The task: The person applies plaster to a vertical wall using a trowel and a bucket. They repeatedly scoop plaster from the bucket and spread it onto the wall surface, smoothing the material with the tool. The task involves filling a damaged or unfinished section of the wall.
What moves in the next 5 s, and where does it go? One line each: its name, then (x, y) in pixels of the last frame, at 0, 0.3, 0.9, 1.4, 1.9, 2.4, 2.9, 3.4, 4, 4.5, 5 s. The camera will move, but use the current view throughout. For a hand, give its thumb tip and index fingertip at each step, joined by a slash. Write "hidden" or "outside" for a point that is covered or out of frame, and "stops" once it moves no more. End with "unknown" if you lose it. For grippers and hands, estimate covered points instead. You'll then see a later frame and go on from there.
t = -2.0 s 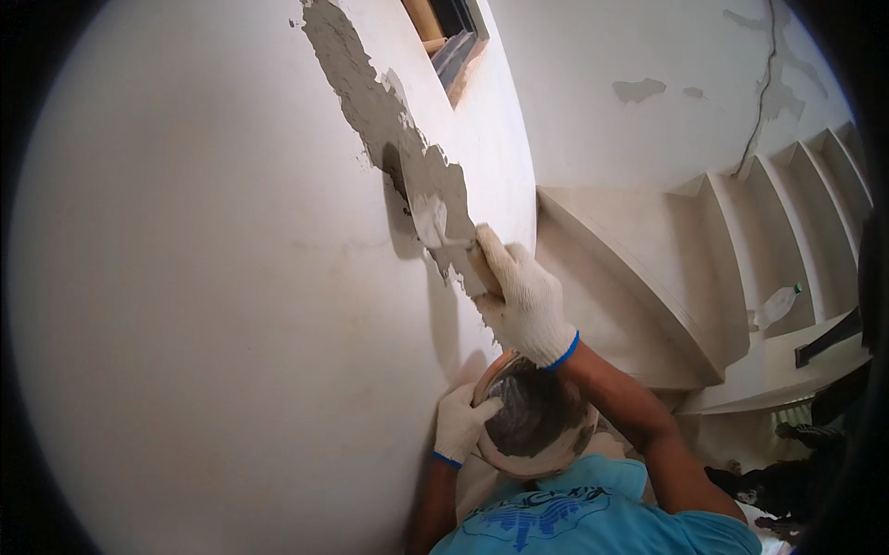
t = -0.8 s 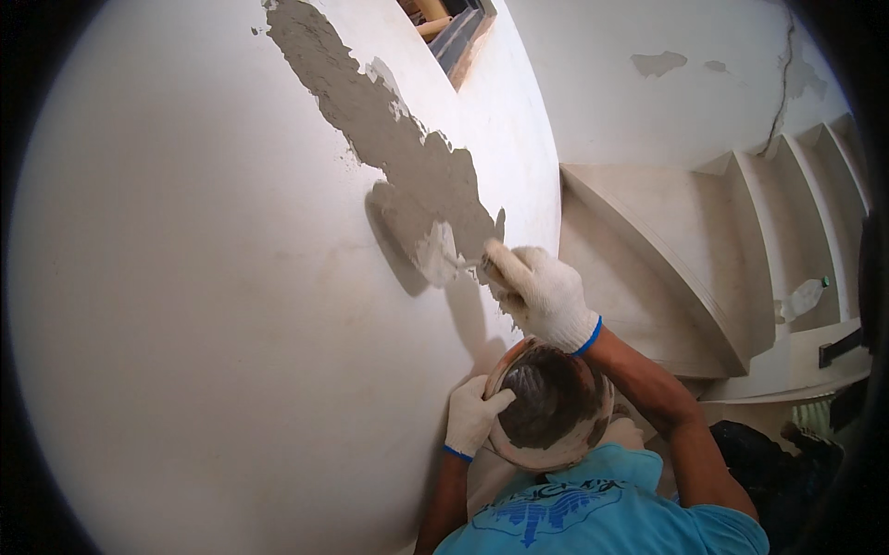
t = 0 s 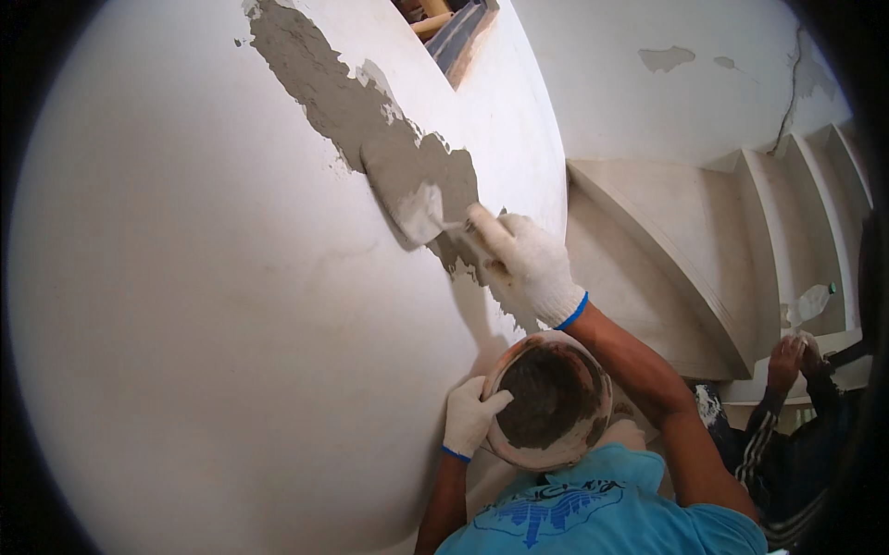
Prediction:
metal trowel with wooden handle: (421, 214) (453, 310) (605, 383) (597, 399) (567, 397) (593, 392) (583, 408) (592, 400) (607, 363) (604, 263) outside
orange plaster-stained bucket: (546, 401) (546, 404) (552, 394) (556, 394) (563, 390) (571, 390) (574, 387) (569, 371) (567, 357) (564, 359) (571, 371)
left hand: (507, 395)/(498, 398) (510, 394)/(505, 392) (514, 385)/(496, 393) (516, 385)/(506, 386) (520, 386)/(512, 379) (537, 384)/(529, 374) (543, 377)/(533, 367) (530, 362)/(516, 368) (519, 356)/(513, 365) (517, 359)/(514, 361) (524, 371)/(523, 370)
right hand: (493, 260)/(477, 213) (528, 326)/(510, 288) (632, 437)/(632, 391) (651, 417)/(638, 386) (612, 404)/(602, 386) (637, 386)/(623, 377) (635, 403)/(617, 387) (646, 425)/(621, 401) (641, 429)/(618, 392) (645, 387)/(611, 316) (497, 118)/(456, 54)

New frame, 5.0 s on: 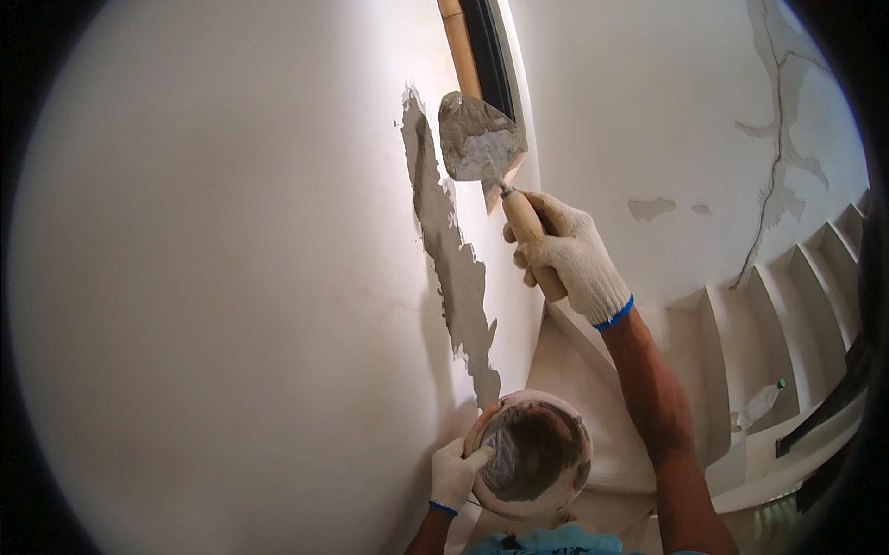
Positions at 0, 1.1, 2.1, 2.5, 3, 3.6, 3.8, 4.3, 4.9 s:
metal trowel with wooden handle: (488, 155) (421, 162) (434, 151) (438, 151) (450, 196) (449, 211) (438, 164) (462, 219) (447, 162)
orange plaster-stained bucket: (528, 454) (517, 461) (512, 469) stops
left hand: (489, 449)/(486, 451) (483, 453)/(479, 453) (479, 463)/(475, 462) (478, 462)/(473, 462) stops
right hand: (525, 252)/(510, 205) (472, 250)/(468, 178) (489, 232)/(482, 168) (495, 230)/(489, 164) (512, 261)/(500, 206) (503, 269)/(497, 217) (501, 228)/(491, 172) (524, 265)/(510, 218) (500, 224)/(493, 170)

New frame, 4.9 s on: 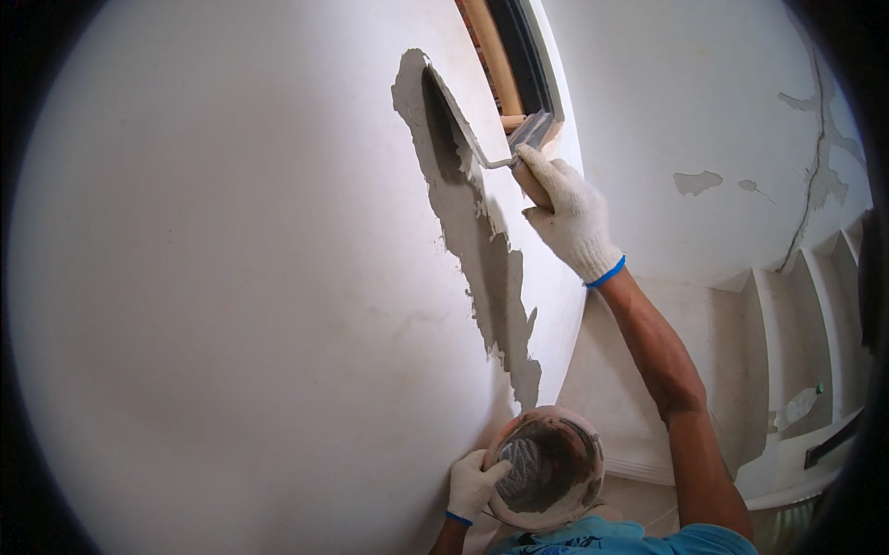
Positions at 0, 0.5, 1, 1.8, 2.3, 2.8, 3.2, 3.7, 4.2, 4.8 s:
metal trowel with wooden handle: (471, 142) (455, 168) (478, 222) (450, 161) (474, 186) (450, 145) (429, 146) (454, 156) (472, 170) (478, 218)
right hand: (537, 209)/(524, 149) (515, 244)/(504, 178) (537, 291)/(528, 229) (514, 227)/(498, 173) (529, 256)/(521, 201) (515, 219)/(500, 160) (499, 229)/(483, 162) (514, 244)/(504, 176) (524, 258)/(517, 186) (525, 302)/(524, 237)

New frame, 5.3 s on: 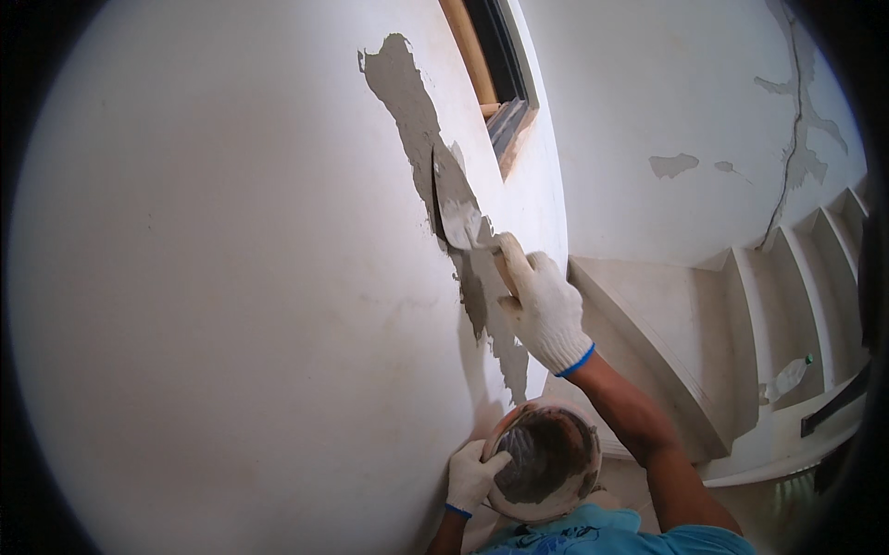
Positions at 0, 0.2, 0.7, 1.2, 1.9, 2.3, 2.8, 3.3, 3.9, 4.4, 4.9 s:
metal trowel with wooden handle: (461, 222) (467, 196) (474, 247) (466, 249) (436, 139) (441, 168) (438, 176) (446, 178) (447, 186) (465, 184) (435, 126)
right hand: (510, 301)/(507, 235) (513, 281)/(516, 214) (524, 317)/(519, 258) (517, 317)/(513, 259) (504, 201)/(494, 144) (507, 232)/(493, 177) (498, 246)/(488, 185) (500, 257)/(497, 193) (504, 265)/(498, 200) (513, 264)/(513, 201) (503, 204)/(493, 136)

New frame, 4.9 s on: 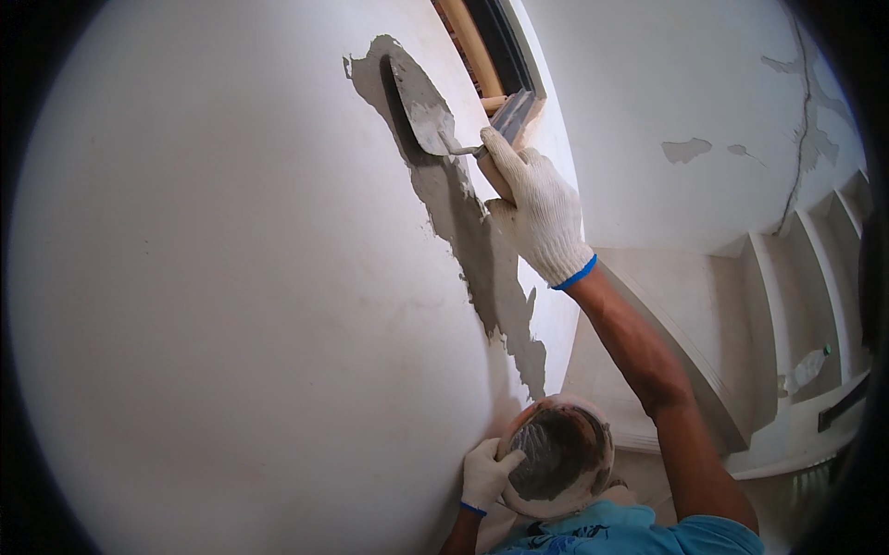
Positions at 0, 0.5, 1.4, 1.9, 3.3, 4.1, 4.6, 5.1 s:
metal trowel with wooden handle: (431, 126) (447, 195) (444, 124) (412, 106) (435, 157) (445, 198) (428, 124) (428, 164)
right hand: (506, 201)/(490, 133) (521, 250)/(504, 192) (519, 175)/(500, 121) (500, 119)/(468, 93) (508, 167)/(489, 142) (517, 216)/(492, 188) (507, 157)/(487, 118) (513, 183)/(485, 147)

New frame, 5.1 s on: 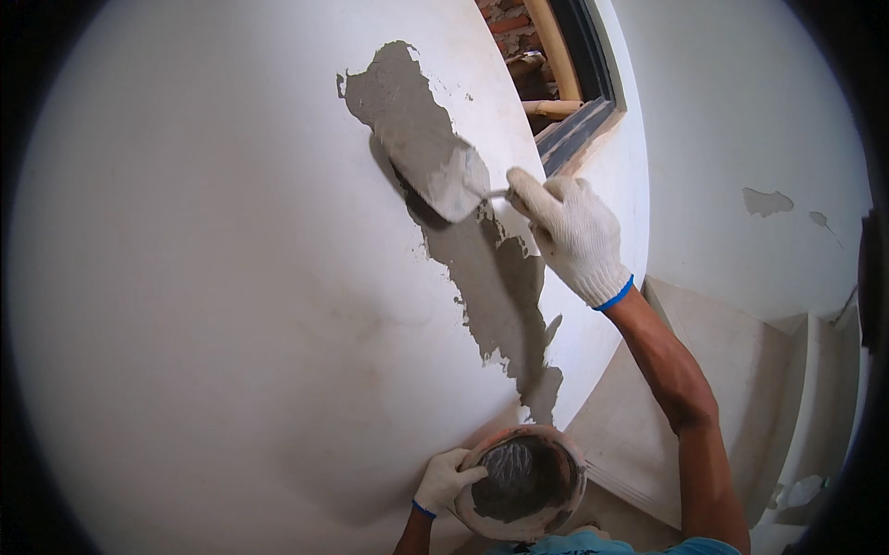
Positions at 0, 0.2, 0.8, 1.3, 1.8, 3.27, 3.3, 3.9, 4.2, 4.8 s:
metal trowel with wooden handle: (454, 183) (449, 117) (445, 107) (439, 112) (448, 143) (493, 204) (492, 197) (491, 229) (470, 155) (463, 141)
right hand: (545, 214)/(514, 174) (543, 178)/(515, 122) (537, 171)/(507, 112) (538, 174)/(505, 114) (539, 196)/(511, 143) (563, 249)/(545, 208) (561, 244)/(545, 202) (561, 273)/(541, 230) (545, 219)/(523, 167) (540, 205)/(518, 151)

